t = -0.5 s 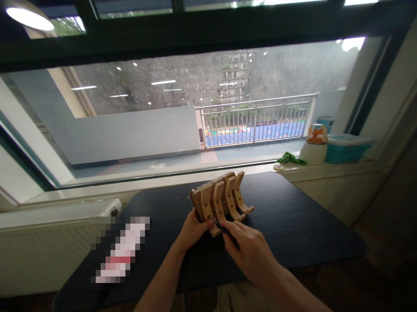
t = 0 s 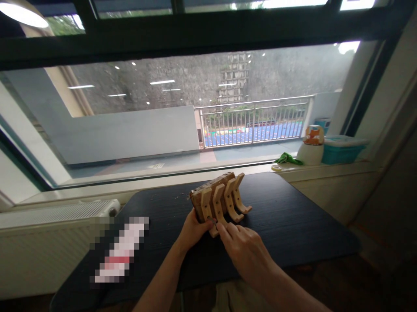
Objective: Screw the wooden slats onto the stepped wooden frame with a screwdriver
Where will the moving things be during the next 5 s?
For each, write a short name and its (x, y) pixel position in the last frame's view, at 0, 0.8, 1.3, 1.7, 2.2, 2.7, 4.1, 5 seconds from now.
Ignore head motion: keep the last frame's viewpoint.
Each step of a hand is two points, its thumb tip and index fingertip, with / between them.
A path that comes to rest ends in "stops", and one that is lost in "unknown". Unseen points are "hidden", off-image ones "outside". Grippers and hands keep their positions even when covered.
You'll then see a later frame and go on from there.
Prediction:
black-handled screwdriver: (219, 228) (218, 227) (226, 233) (227, 232) (231, 233) (225, 235) (223, 234) (223, 233)
right hand: (229, 236)/(218, 226) (226, 236)/(216, 226) (227, 236)/(220, 219) (223, 230)/(218, 222) (235, 239)/(227, 226) (228, 240)/(221, 228) (227, 240)/(219, 228) (228, 236)/(217, 223)

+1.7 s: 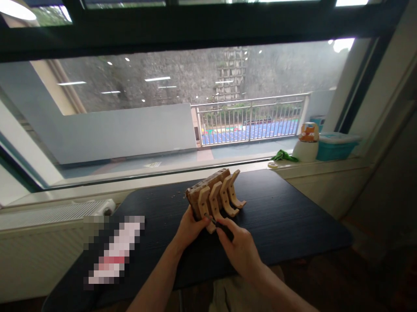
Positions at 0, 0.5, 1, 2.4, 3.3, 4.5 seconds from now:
right hand: (220, 227)/(214, 219) (231, 235)/(224, 223) (225, 237)/(218, 225) (224, 237)/(216, 225) (224, 233)/(214, 220) (223, 224)/(220, 221)

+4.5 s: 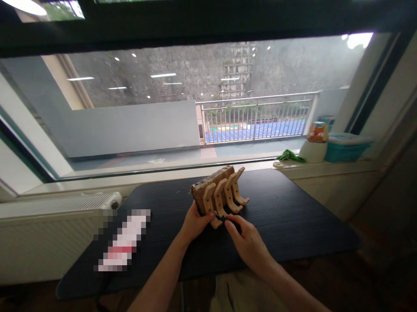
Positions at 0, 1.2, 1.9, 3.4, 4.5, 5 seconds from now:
black-handled screwdriver: (229, 222) (219, 219) (216, 217) (216, 216) (226, 219) (223, 222)

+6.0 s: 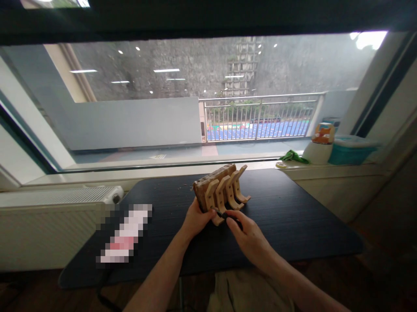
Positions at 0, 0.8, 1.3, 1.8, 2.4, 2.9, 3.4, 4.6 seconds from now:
black-handled screwdriver: (230, 218) (232, 216) (231, 219) (221, 215) (230, 218) (231, 218) (222, 217) (229, 219)
left hand: (217, 211)/(210, 197) (217, 211)/(210, 197) (217, 211)/(211, 198) (217, 211)/(210, 199) (217, 212)/(211, 198) (217, 211)/(210, 197) (212, 202)/(211, 196) (211, 203)/(210, 198)
right hand: (229, 219)/(224, 214) (229, 218)/(224, 211) (228, 219)/(224, 212) (231, 221)/(222, 218) (236, 225)/(226, 209) (232, 219)/(229, 217) (226, 222)/(222, 218) (223, 224)/(226, 210)

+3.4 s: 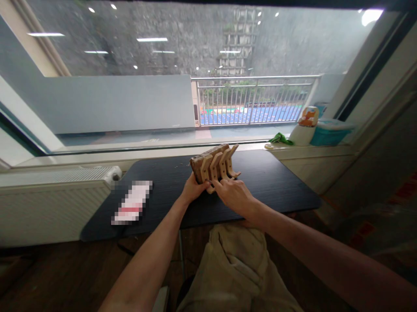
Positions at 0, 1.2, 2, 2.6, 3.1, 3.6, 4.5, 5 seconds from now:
black-handled screwdriver: (214, 185) (220, 186) (223, 183) (224, 189) (216, 185) (223, 186) (216, 184) (222, 185)
left hand: (205, 175)/(205, 171) (205, 176)/(204, 172) (205, 177)/(204, 173) (205, 177)/(204, 173) (204, 177)/(203, 173) (207, 179)/(204, 174) (210, 184)/(204, 175) (210, 184)/(203, 175)

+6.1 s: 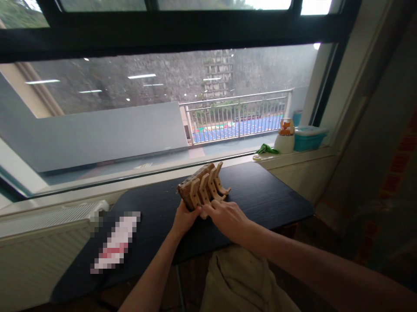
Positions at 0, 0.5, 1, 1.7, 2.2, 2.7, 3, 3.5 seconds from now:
wooden frame with curved slats: (203, 186) (203, 187) (203, 186) (203, 187) (195, 191) (196, 204) stops
black-handled screwdriver: (204, 208) (212, 208) (204, 207) (203, 208) (226, 190) (213, 220) (224, 206) (219, 214)
left hand: (202, 207)/(195, 198) (201, 207)/(195, 198) (201, 207)/(194, 199) (202, 208)/(194, 199) (190, 199)/(190, 202) (178, 213)/(175, 202) (188, 219)/(184, 204) (189, 220)/(187, 203)
right hand: (212, 214)/(205, 213) (212, 206)/(210, 209) (210, 216)/(203, 213) (209, 216)/(204, 216) (229, 190)/(221, 194) (206, 228)/(205, 216) (218, 208)/(220, 196) (214, 213)/(212, 207)

